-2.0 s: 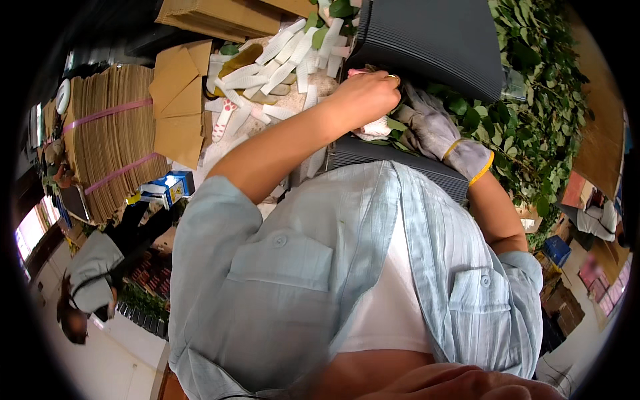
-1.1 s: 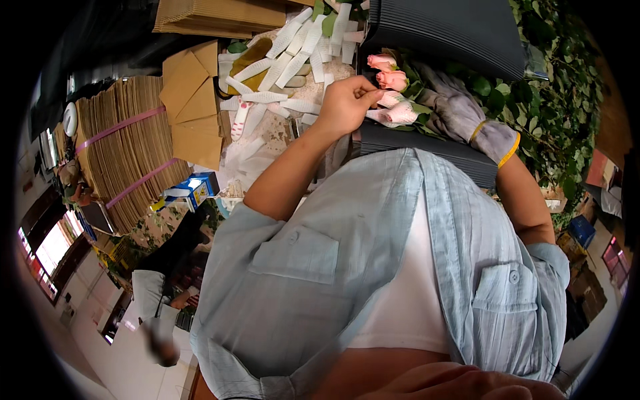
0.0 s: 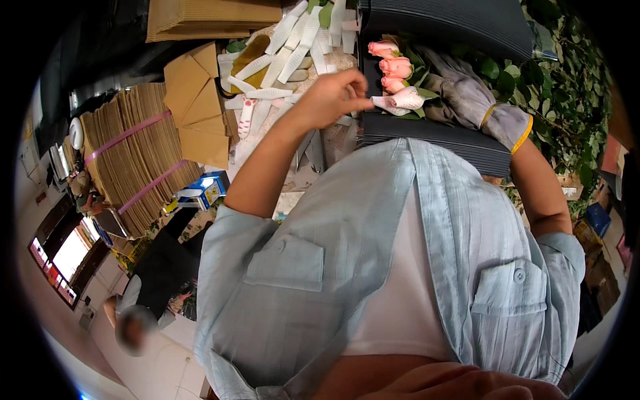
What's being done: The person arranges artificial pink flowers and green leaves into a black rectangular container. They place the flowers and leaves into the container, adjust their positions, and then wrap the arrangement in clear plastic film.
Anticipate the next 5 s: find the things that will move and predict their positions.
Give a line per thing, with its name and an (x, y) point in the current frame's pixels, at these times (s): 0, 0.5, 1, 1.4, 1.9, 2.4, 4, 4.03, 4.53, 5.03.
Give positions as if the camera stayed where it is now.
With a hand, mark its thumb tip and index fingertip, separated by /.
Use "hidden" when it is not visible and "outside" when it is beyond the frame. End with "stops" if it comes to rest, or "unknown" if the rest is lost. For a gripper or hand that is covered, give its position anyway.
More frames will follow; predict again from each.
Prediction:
pink rose: (382, 48) (382, 48) (382, 48) (382, 48) (382, 48) (382, 48) hidden (484, 12) (394, 49) (397, 45)
pink rose: (393, 84) (393, 85) (391, 84) (389, 84) (392, 84) hidden (386, 72) (385, 73) (396, 80) (396, 78)
pink rose: (387, 104) (387, 104) (387, 104) (387, 104) (387, 104) (394, 91) (386, 89) (385, 90) (393, 95) (396, 95)
pink rose: (408, 98) (407, 101) (412, 103) (411, 99) (414, 105) (395, 106) (391, 110) stops
white mesh sleeve: (384, 103) (316, 100) hidden hidden hidden hidden hidden hidden hidden hidden
white mesh sleeve: (408, 98) (408, 98) (408, 102) (408, 97) (333, 85) hidden hidden hidden hidden hidden
left hand: (369, 101)/(364, 92) (319, 97)/(313, 91) (387, 116)/(377, 104) (383, 106)/(368, 91) (330, 114)/(320, 99) (393, 114)/(402, 83) (392, 82)/(401, 55) (391, 83)/(400, 57) (395, 88)/(405, 65) (367, 88)/(363, 63)
right hand: (445, 96)/(429, 84) (445, 98)/(430, 83) (448, 96)/(426, 80) (450, 92)/(426, 77) (454, 98)/(438, 80) (427, 83)/(426, 71) (501, 11)/outside (480, 32)/(465, 14) (432, 57)/(415, 42) (562, 75)/(558, 41)

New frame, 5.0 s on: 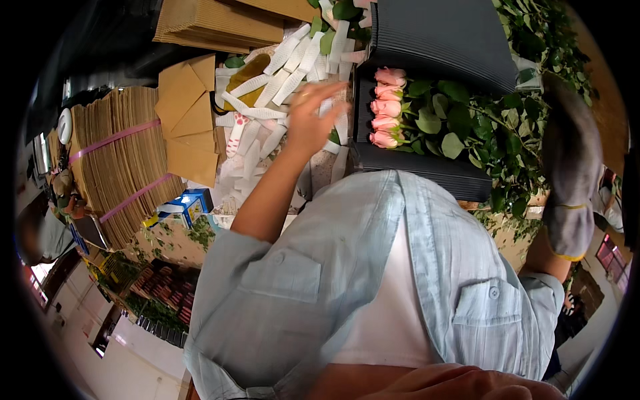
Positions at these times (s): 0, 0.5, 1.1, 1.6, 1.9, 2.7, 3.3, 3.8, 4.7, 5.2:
black corrugated sheet: hidden hidden hidden (434, 32) (425, 157) (417, 117) (425, 122) (431, 127) (430, 117) (430, 117)
small brown cardboard piece: hidden hidden hidden hidden hidden hidden (177, 112) (398, 104) (386, 107) (385, 100)
left hand: (358, 116)/(355, 92) (380, 128)/(388, 104) (381, 133)/(380, 109) (380, 130)/(384, 101) (366, 105)/(363, 91) (357, 140)/(363, 130) (380, 149)/(384, 137) (345, 151)/(361, 138) (372, 134)/(382, 128) (375, 127)/(390, 109)
right hand: (541, 106)/(541, 77) (414, 99)/(411, 90) (417, 130)/(411, 123) (515, 38)/(514, 22) (457, 115)/(441, 96) (447, 162)/(434, 133) (182, 97)/(179, 92) (419, 107)/(420, 115) outside unknown

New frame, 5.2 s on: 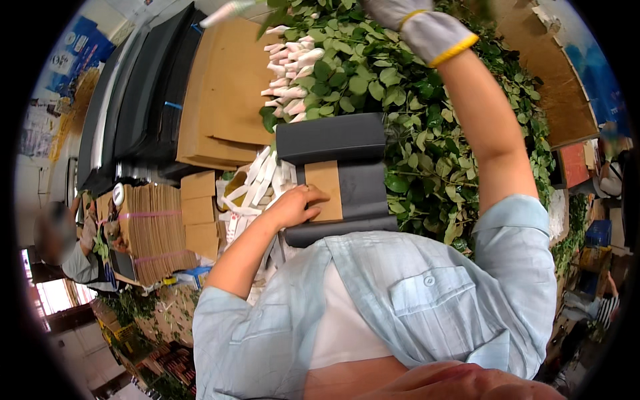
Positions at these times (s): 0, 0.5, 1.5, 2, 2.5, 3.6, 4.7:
small brown cardboard piece: (324, 190) (322, 191) (323, 190) (321, 192) (326, 187) (321, 172) (321, 172)
pink rose: hidden hidden hidden hidden hidden (325, 75) (311, 198)
white mesh sleeve: hidden hidden hidden hidden hidden (325, 75) (311, 198)
left hand: (318, 210)/(328, 196) (323, 220)/(332, 200) (326, 210)/(331, 202) (322, 211)/(328, 203) (325, 205)/(331, 197) (317, 227)/(323, 214) (319, 220)/(320, 212)
right hand: outside (389, 89)/(384, 86) (362, 49)/(364, 48) (384, 23)/(376, 21) outside (450, 93)/(442, 86) (552, 114)/(552, 108)

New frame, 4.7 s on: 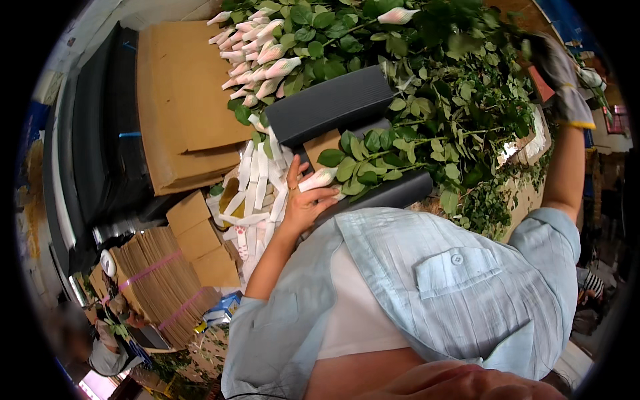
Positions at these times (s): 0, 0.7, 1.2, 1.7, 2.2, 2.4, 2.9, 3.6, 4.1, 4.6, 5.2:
pink rose: (318, 180) (332, 178) (327, 183) hidden hidden hidden hidden hidden hidden (328, 177) (328, 186)
pink rose: (397, 16) (328, 161) (331, 171) (324, 166) (323, 170) (324, 169) (325, 169) (325, 173) (329, 165) (330, 162) (331, 171)
pink rose: hidden hidden hidden hidden hidden hidden hidden hidden hidden (316, 141) (326, 153)
left hand: (334, 200)/(335, 191) (332, 191)/(330, 171) (333, 192)/(331, 160) (332, 191)/(334, 168) (338, 200)/(336, 177) (337, 200)/(338, 176) (330, 190)/(326, 159) (331, 191)/(325, 163) (335, 184)/(329, 153) (337, 183)/(334, 153) (336, 192)/(334, 164)
right hand: (531, 42)/(527, 35) (364, 154)/(349, 145) (357, 24)/(340, 20) outside outside outside outside (319, 22)/(323, 18) unknown

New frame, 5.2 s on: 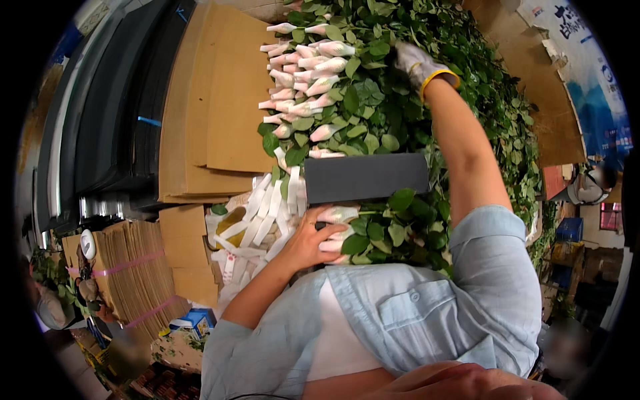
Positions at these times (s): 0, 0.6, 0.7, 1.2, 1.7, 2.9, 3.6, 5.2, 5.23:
pink rose: (332, 246) (330, 232) (328, 230) (348, 242) (366, 242) (361, 242) (355, 244) (337, 241) (339, 242)
pink rose: (339, 233) (334, 220) (335, 219) (338, 223) (342, 234) (340, 235) hidden (339, 231) (341, 232)
pink rose: (339, 214) (334, 211) (334, 210) (329, 208) (338, 198) (334, 202) (327, 204) hidden hidden
pink rose: (336, 48) (349, 218) (346, 192) (342, 204) (338, 217) (339, 217) (336, 218) (339, 206) (345, 210)
white mesh sleeve: (336, 48) (349, 216) (346, 191) (342, 203) (338, 215) hidden hidden hidden hidden
white mesh sleeve: (332, 246) (332, 246) (332, 246) (348, 243) (365, 242) (360, 243) (352, 249) hidden hidden
left hand: (337, 253)/(344, 228) (337, 240)/(340, 213) (335, 238)/(338, 212) (336, 240)/(341, 214) (301, 223)/(303, 218) (321, 209)/(315, 205) (328, 259)/(332, 242) (343, 248)/(347, 226) (343, 249)/(347, 227)
right hand: (400, 53)/(399, 45) (451, 218)/(446, 205) (426, 228)/(422, 211) (375, 250)/(367, 238) (375, 244)/(364, 233) (386, 242)/(367, 234) (370, 248)/(358, 234) (363, 214)/(355, 199) (365, 215)/(355, 200)

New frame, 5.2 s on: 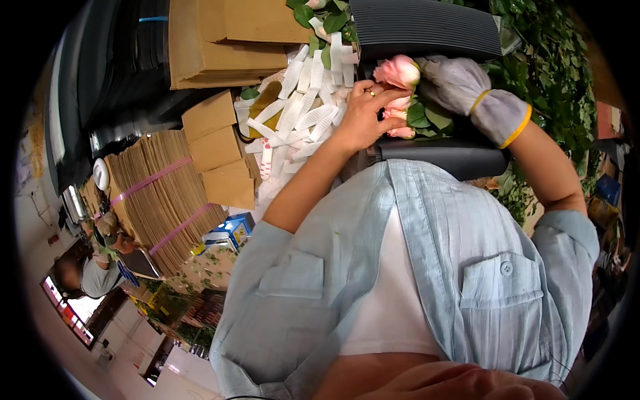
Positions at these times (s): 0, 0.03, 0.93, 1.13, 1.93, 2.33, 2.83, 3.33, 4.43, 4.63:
black corrugated sheet: (440, 157) (440, 157) (440, 157) (440, 157) (440, 157) (440, 157) (440, 157) (458, 160) (461, 119) (461, 114)
small brown cardboard piece: hidden hidden hidden hidden hidden hidden hidden hidden (212, 155) (331, 122)
left hand: (403, 125)/(408, 97) (404, 126)/(409, 98) (407, 118)/(408, 90) (408, 124)/(411, 97) (403, 129)/(408, 99) (401, 131)/(405, 103) (402, 121)/(398, 88) (390, 106)/(384, 74) (386, 71)/(380, 63) (388, 50)/(381, 47)
right hand: (428, 84)/(417, 66) (430, 85)/(417, 67) (437, 73)/(422, 57) (432, 81)/(423, 68) (444, 127)/(452, 126) (425, 140)/(433, 137) (453, 99)/(442, 75) (476, 220)/(464, 195) (222, 141)/(220, 133) (364, 87)/(342, 82)

